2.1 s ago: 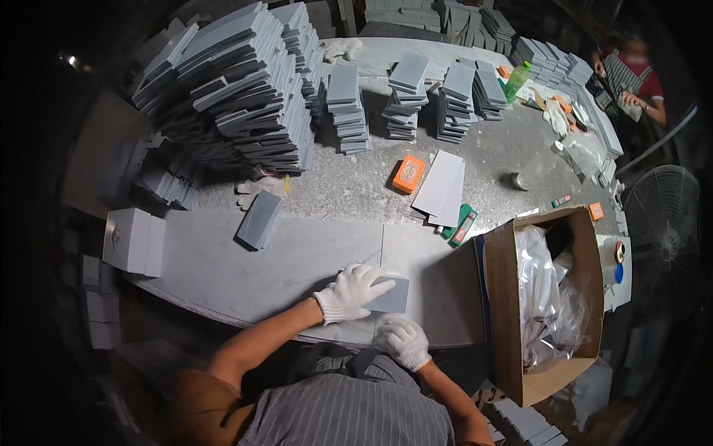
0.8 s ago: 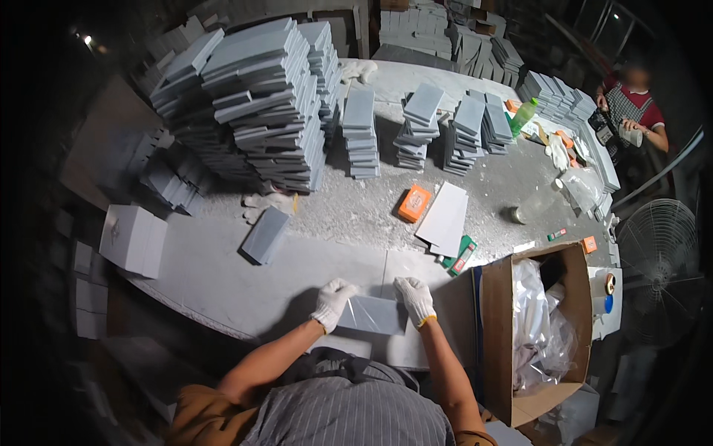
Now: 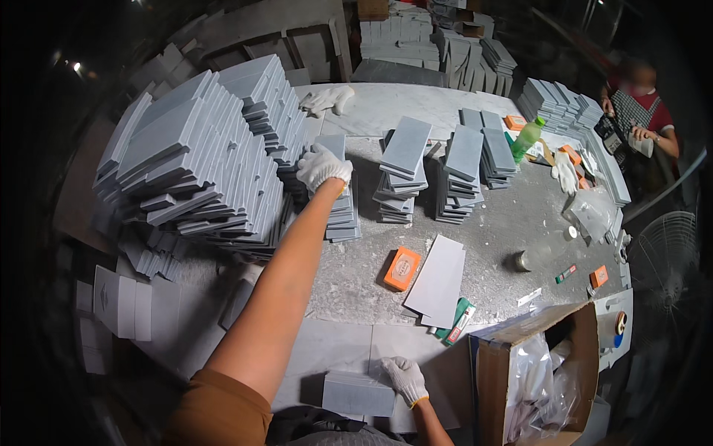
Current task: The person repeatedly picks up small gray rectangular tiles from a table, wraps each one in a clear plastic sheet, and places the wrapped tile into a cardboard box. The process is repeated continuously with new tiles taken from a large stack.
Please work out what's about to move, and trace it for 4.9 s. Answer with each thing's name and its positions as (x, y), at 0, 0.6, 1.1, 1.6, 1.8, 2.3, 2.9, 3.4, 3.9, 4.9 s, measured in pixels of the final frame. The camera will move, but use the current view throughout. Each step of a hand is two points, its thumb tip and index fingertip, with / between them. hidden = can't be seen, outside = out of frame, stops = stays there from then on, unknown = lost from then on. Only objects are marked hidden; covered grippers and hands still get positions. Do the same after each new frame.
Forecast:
small bunch of gray tiles: (329, 153) (357, 274) (364, 399) (356, 395) (359, 390) (351, 408) (364, 407) (359, 405) (363, 405) (356, 401)
clear plastic sheet: (369, 381) (374, 371) (377, 350) (376, 355) (373, 362) (357, 399) (368, 397) (364, 396) (368, 395) (360, 392)
left hand: (351, 166)/(314, 151) (344, 302)/(338, 248) (349, 406)/(372, 383) (346, 385)/(316, 351) (345, 377)/(324, 345) (308, 393)/(313, 392) (359, 408)/(372, 386) (357, 408)/(370, 384) (355, 407)/(371, 383) (335, 399)/(332, 361)
right hand: (383, 362)/(381, 368) (383, 355)/(380, 361) (384, 343)/(384, 353) (389, 341)/(383, 347) (390, 350)/(384, 349) (377, 420)/(373, 417) (379, 413)/(395, 386) (378, 413)/(377, 384) (380, 411)/(379, 384) (387, 399)/(411, 374)

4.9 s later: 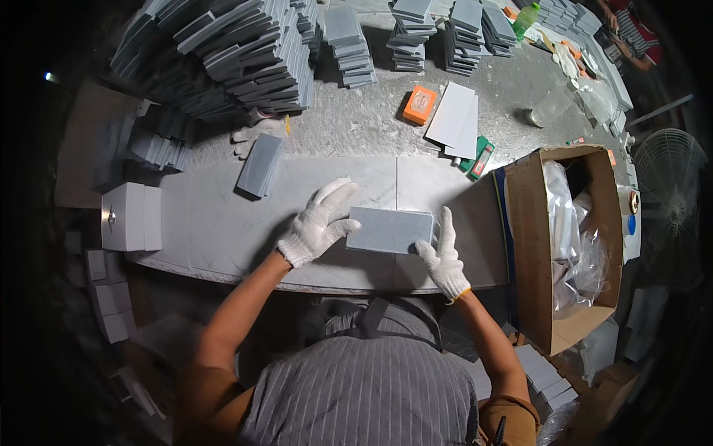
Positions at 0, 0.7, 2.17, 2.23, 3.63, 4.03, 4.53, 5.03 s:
stack of gray tiles: (390, 231) (294, 236) (236, 238) stops
small bunch of gray tiles: (390, 229) (300, 235) hidden hidden hidden hidden hidden hidden
clear plastic sheet: (390, 231) (301, 237) hidden hidden hidden hidden hidden hidden
clear plastic sheet: hidden hidden (588, 276) (587, 276) (413, 222) (401, 209) (400, 209) (397, 217)
left hand: (365, 234)/(359, 192) (279, 237)/(276, 219) (422, 309)/(417, 300) (422, 310)/(420, 301) (399, 198)/(409, 196) (386, 187)/(394, 186) (360, 173)/(351, 163) (396, 220)/(387, 209)
right hand: (419, 243)/(441, 212) (320, 237)/(335, 211) (590, 301)/(615, 302) (587, 291)/(616, 291) (450, 218)/(456, 187) (416, 242)/(423, 236) (426, 246)/(427, 245) (431, 292)/(431, 283)

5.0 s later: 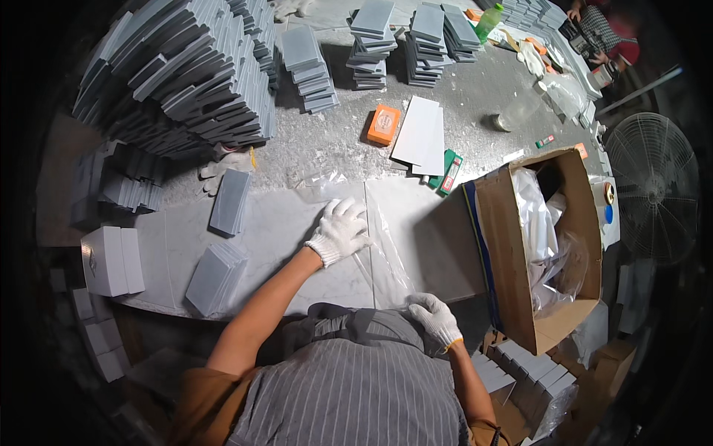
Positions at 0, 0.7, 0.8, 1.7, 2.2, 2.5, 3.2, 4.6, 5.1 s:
clear plastic sheet: (370, 240) (370, 241) (361, 244) (371, 266) (364, 264) (359, 262) (373, 260) (371, 260) (379, 253)
left hand: (369, 243)/(359, 233) (339, 260)/(335, 251) (318, 258)/(318, 248) (380, 267)/(387, 241) (375, 309)/(384, 279) (359, 328)/(373, 299) (359, 303)/(361, 292) (253, 202)/(225, 179) (249, 205)/(222, 183)
right hand: (412, 308)/(412, 299) (407, 286)/(403, 294) (405, 288)/(401, 297) (393, 337)/(401, 333) (384, 329)/(388, 327) (390, 324)/(397, 322) (381, 235)/(392, 235) (376, 232)/(375, 213) (376, 232)/(374, 212)

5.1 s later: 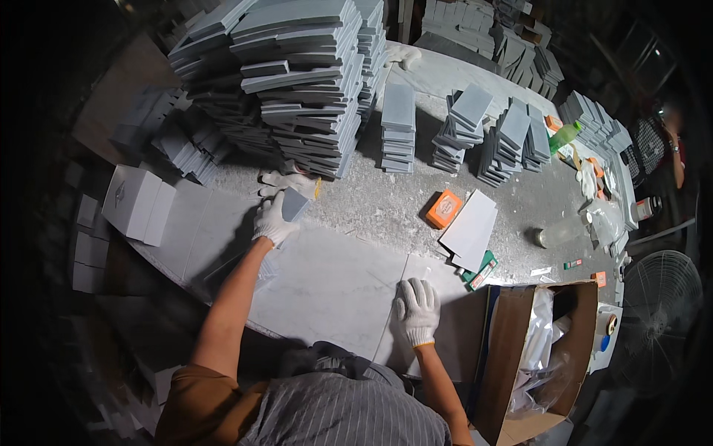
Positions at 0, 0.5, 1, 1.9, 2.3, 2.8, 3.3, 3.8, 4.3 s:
clear plastic sheet: (396, 318) (397, 314) (402, 315) (398, 307) (401, 307) (402, 299) stops
gray rectangular tile: (286, 212) (333, 206) (417, 181) (383, 323) (387, 322) (384, 315) stops
gray rectangular tile: (399, 105) (399, 105) (399, 105) (399, 105) (399, 105) (399, 105) (399, 105) (394, 101) (369, 227)
left hand: (295, 225)/(279, 193) (350, 221)/(330, 189) (420, 201)/(408, 170) (386, 323)/(397, 309) (377, 339)/(395, 318) (378, 333)/(394, 313) (419, 206)/(412, 180) (407, 121)/(378, 100) (361, 250)/(357, 214)
right hand: (401, 300)/(407, 283) (402, 302)/(408, 284) (400, 301)/(407, 284) (415, 293)/(419, 277) stops

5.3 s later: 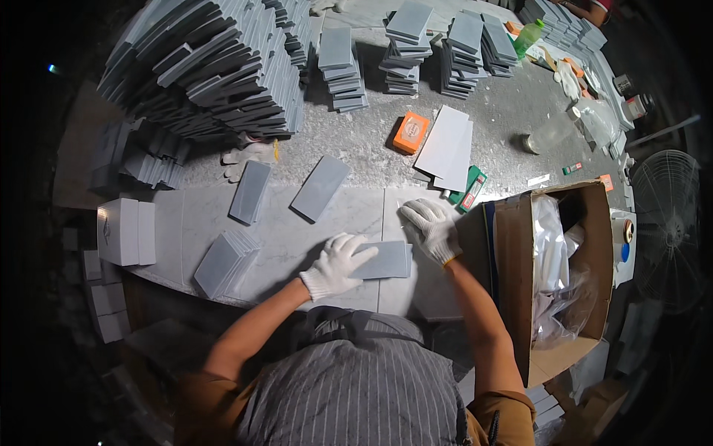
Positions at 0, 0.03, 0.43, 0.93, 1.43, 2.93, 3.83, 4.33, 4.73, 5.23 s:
clear plastic sheet: (389, 234) (388, 234) (392, 235) (382, 223) (381, 252) (387, 268) (380, 267) (381, 267) (382, 273) (386, 284)
small bunch of gray tiles: (335, 48) (335, 48) (335, 48) (335, 48) (335, 48) (335, 48) (336, 45) (332, 46) (370, 146) (382, 260)
left hand: (359, 281)/(374, 252) (361, 281)/(376, 253) (368, 277)/(384, 252) (362, 216)/(358, 203) (353, 264)/(353, 258) (377, 286)/(390, 280) (357, 70)/(337, 53) (351, 56)/(315, 47) (356, 176)/(352, 123) (370, 278)/(386, 245)
right hand: (412, 225)/(407, 211) (412, 225)/(407, 211) (410, 225)/(407, 212) (407, 220)/(416, 197) (406, 259)/(399, 253) (414, 285)/(417, 271) (395, 276)/(400, 260) (394, 278)/(398, 263) (398, 277)/(402, 261) (409, 284)/(414, 271)

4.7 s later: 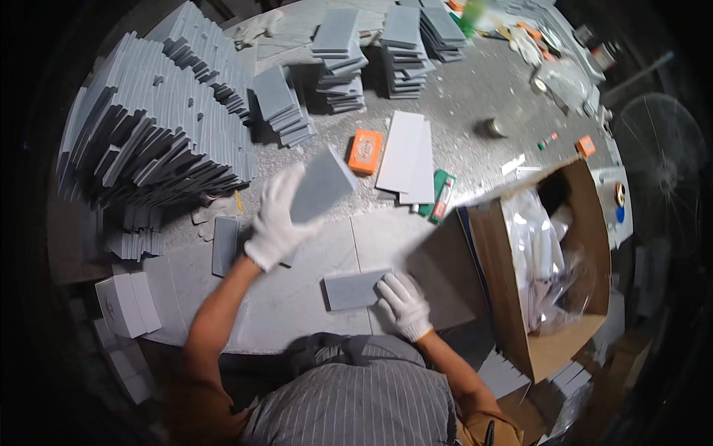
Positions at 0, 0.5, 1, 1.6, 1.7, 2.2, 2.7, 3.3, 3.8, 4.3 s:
clear plastic sheet: (365, 302) (373, 310) (374, 315) (374, 315) (374, 315) (367, 320) (364, 342) (340, 252) (349, 245) (349, 237)
small bunch of gray tiles: (317, 187) (362, 291) (366, 292) (362, 291) stops
left hand: (314, 216)/(296, 165) (358, 305)/(364, 271) (362, 303)/(370, 266) (352, 305)/(349, 263) (348, 312)/(331, 268) (340, 337)/(326, 306) (333, 313)/(329, 300) (373, 229)/(375, 221) (327, 233)/(324, 225) (358, 238)/(361, 238)
right hand: (383, 300)/(383, 285) (397, 302)/(399, 289) (392, 306)/(402, 268) (395, 304)/(401, 261) (407, 324)/(421, 291) (387, 334)/(384, 335) (389, 343)/(390, 351) (390, 299)/(416, 257) (384, 252)/(388, 251) (381, 280)/(384, 266)

